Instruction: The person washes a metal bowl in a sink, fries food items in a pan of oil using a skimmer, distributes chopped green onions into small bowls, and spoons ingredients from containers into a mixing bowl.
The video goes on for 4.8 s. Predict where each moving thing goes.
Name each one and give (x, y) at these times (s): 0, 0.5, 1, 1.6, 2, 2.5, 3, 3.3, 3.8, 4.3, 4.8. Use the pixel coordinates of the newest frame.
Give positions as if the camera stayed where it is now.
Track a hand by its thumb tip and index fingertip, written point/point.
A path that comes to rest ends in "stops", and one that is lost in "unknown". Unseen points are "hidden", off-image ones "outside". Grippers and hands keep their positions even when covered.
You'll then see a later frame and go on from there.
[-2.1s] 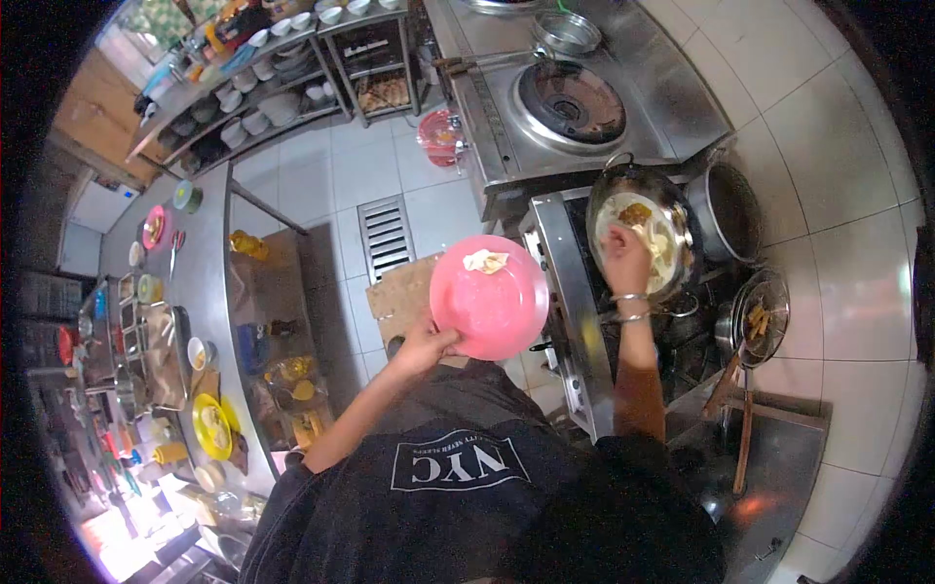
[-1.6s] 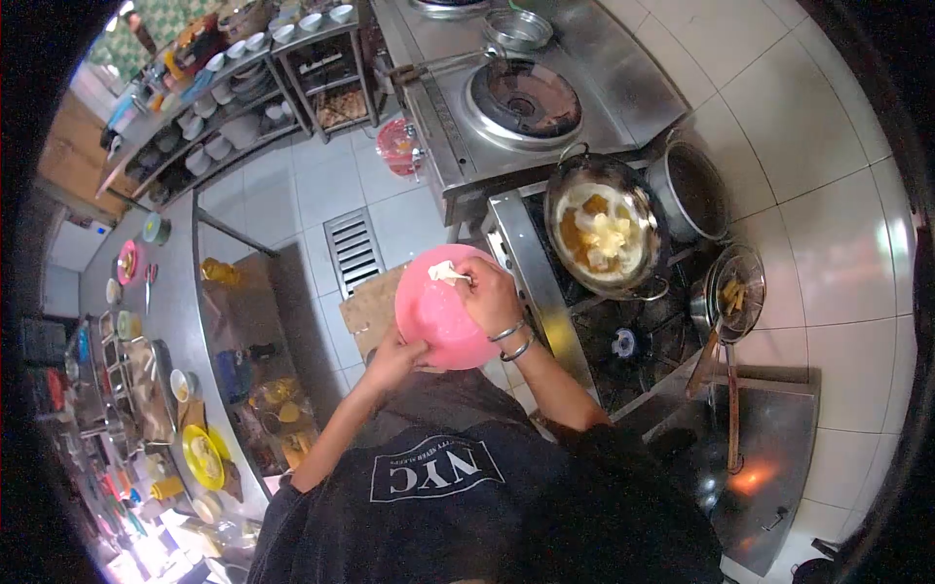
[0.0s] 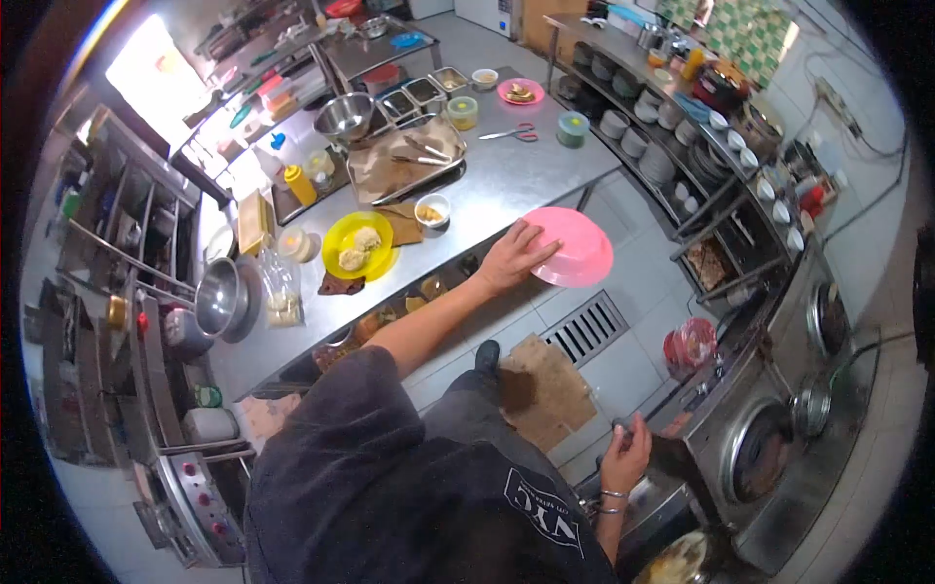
pink plastic plate: (567, 247) (516, 197) (505, 162) stops
left hand: (535, 262)/(560, 244) (487, 201)/(500, 181) (495, 175)/(480, 179) (560, 249)/(555, 249) (582, 266)/(580, 269) (614, 271)/(607, 276) (675, 166)/(675, 180) (701, 123)/(705, 137) (645, 149)/(632, 157) (623, 99)/(616, 102) (628, 79)/(612, 77)
right hand: (620, 429)/(639, 414) (601, 308)/(614, 296) (594, 257)/(601, 260) (617, 212)/(627, 223) (618, 226)/(622, 220) (653, 233)/(653, 227) (706, 170)/(703, 164) (699, 110)/(701, 104) (680, 97)/(687, 96) stops

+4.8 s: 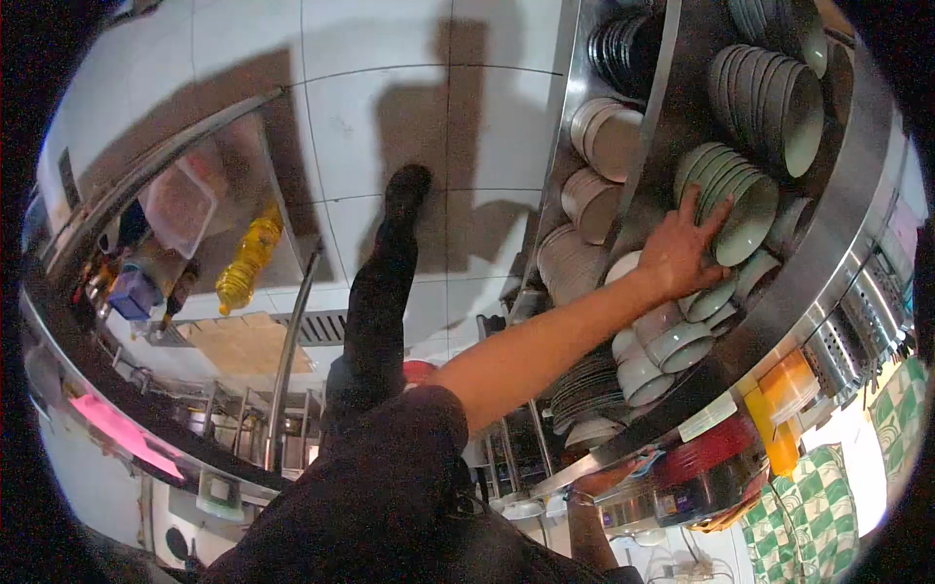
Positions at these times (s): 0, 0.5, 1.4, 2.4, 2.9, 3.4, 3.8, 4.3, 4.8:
stack of green bowls: (722, 199) (729, 200) hidden hidden (517, 330) (365, 566) (286, 533) (219, 508) (224, 513)
green bowl with white inside: (747, 219) (754, 221) hidden hidden (522, 370) (366, 583) (287, 546) (220, 518) (216, 525)
left hand: (719, 276)/(719, 191) (731, 242)/(710, 166) (706, 203)/(691, 147) (691, 199)/(691, 155) (471, 402)/(476, 302) (360, 583)/(321, 561) (296, 546)/(275, 530) (229, 522)/(210, 500) (218, 526)/(214, 507)
right hand: (634, 466)/(652, 452) (631, 469)/(649, 454) (596, 302)/(593, 281) (662, 248)/(652, 220) (586, 373)/(564, 333) outside/(389, 581) (307, 562)/(287, 540) (236, 534)/(222, 510) (267, 510)/(254, 500)

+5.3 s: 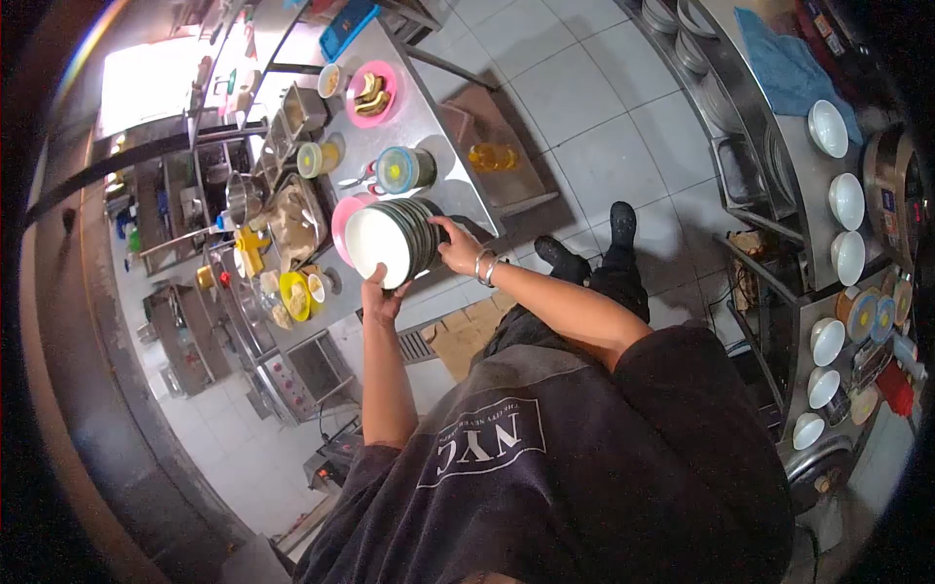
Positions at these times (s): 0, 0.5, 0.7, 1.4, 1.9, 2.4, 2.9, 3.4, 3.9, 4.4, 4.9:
stack of green bowls: (393, 242) (392, 241) (392, 242) (393, 241) (394, 240) (395, 241) (397, 240) (391, 242) (388, 246) (418, 279) (390, 238)
green bowl with white inside: (377, 247) (376, 248) (376, 248) (375, 248) (375, 247) (377, 247) (377, 248) (366, 253) (409, 179) outside outside
left hand: (379, 261)/(388, 256) (381, 260)/(388, 255) (379, 262)/(388, 256) (380, 259)/(389, 256) (380, 261)/(389, 256) (379, 261)/(389, 255) (380, 262)/(389, 257) (358, 279)/(348, 265) (331, 276)/(306, 262) (362, 270)/(389, 264) (377, 182)/(335, 198)
right hand: (442, 248)/(432, 222) (438, 251)/(426, 223) (436, 246)/(423, 217) (435, 249)/(421, 221) (435, 249)/(421, 222) (435, 250)/(422, 222) (435, 248)/(420, 220) (390, 251)/(401, 214) (436, 196)/(440, 192) (641, 6)/(636, 10) outside

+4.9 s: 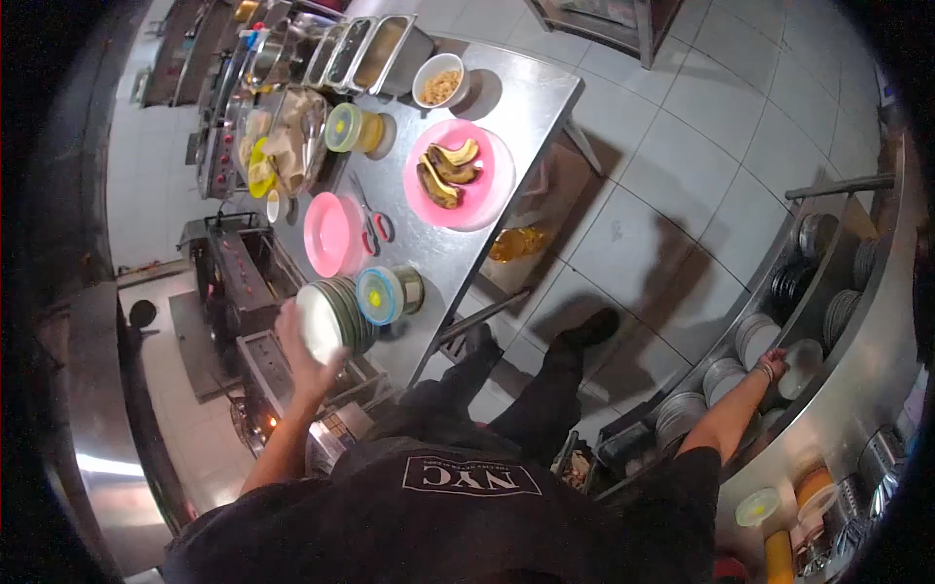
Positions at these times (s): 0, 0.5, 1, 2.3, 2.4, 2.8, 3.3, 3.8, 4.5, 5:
plastic tub of chopped green onions: (390, 293) (424, 344) (289, 396) (450, 536) (462, 547) (470, 576) (465, 574) (464, 564) stops
round blue lid with yellow center: (377, 296) (403, 343) (270, 395) hidden hidden hidden hidden hidden hidden hidden
left hand: (340, 342)/(299, 308) (368, 391)/(358, 317) (256, 444)/(231, 383) (438, 564)/(450, 567) (457, 573)/(463, 575) outside stops
right hand: (786, 360)/(785, 352) (444, 364)/(433, 346) (285, 427)/(303, 373) outside outside outside outside outside outside outside

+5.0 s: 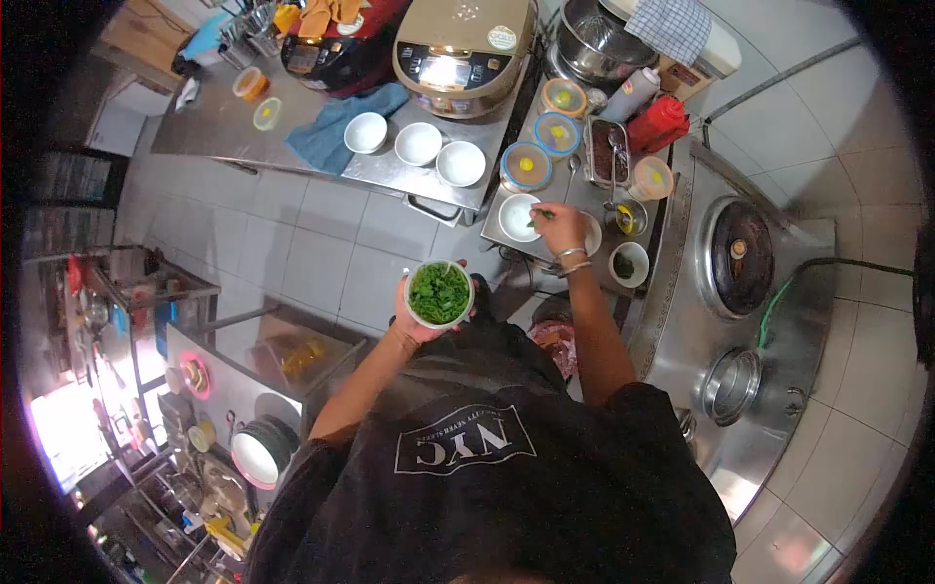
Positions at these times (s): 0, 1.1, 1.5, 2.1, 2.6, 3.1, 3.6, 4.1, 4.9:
plastic tub of chopped green onions: (438, 295) (411, 293) (399, 298) (342, 346) (330, 357) (335, 360) (342, 331) (379, 293) (376, 291)
pinch of chopped green onions: (544, 215) (626, 262) (632, 254) (462, 157) (424, 139) (373, 131) hidden hidden hidden
left hand: (413, 268)/(465, 262) (392, 271)/(439, 259) (378, 276)/(424, 260) (318, 334)/(345, 304) (305, 352)/(326, 317) (310, 356)/(331, 322) (322, 317)/(354, 289) (366, 275)/(402, 257) (361, 274)/(404, 258)
right hand: (533, 215)/(535, 210) (628, 264)/(631, 254) (636, 251)/(637, 246) (462, 161)/(461, 154) (429, 139)/(424, 134) (371, 119)/(365, 110) (408, 199)/(411, 200) (626, 260)/(627, 255) (630, 259)/(635, 254)

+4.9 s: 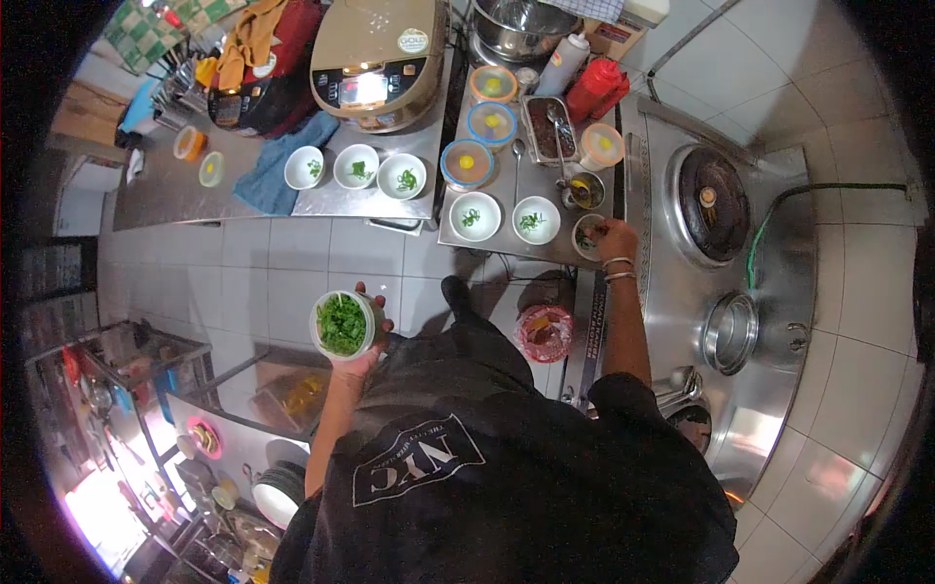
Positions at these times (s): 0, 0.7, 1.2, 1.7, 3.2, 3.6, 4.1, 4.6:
plastic tub of chopped green onions: (342, 324) (369, 318) (320, 318) (303, 308) (265, 438) (248, 491) (216, 491) (211, 515)
left hand: (324, 310)/(361, 285) (342, 308)/(374, 290) (302, 317)/(326, 289) (286, 314)/(304, 278) (267, 410)/(275, 381) (253, 472)/(250, 447) (232, 489)/(227, 477) (250, 530)/(266, 547)
right hand: (594, 232)/(598, 226) (379, 327)/(369, 320) (310, 325)/(304, 321) (297, 167)/(293, 162) (296, 454)/(230, 423) (266, 486)/(226, 487) (224, 482)/(209, 497) (225, 503)/(210, 510)

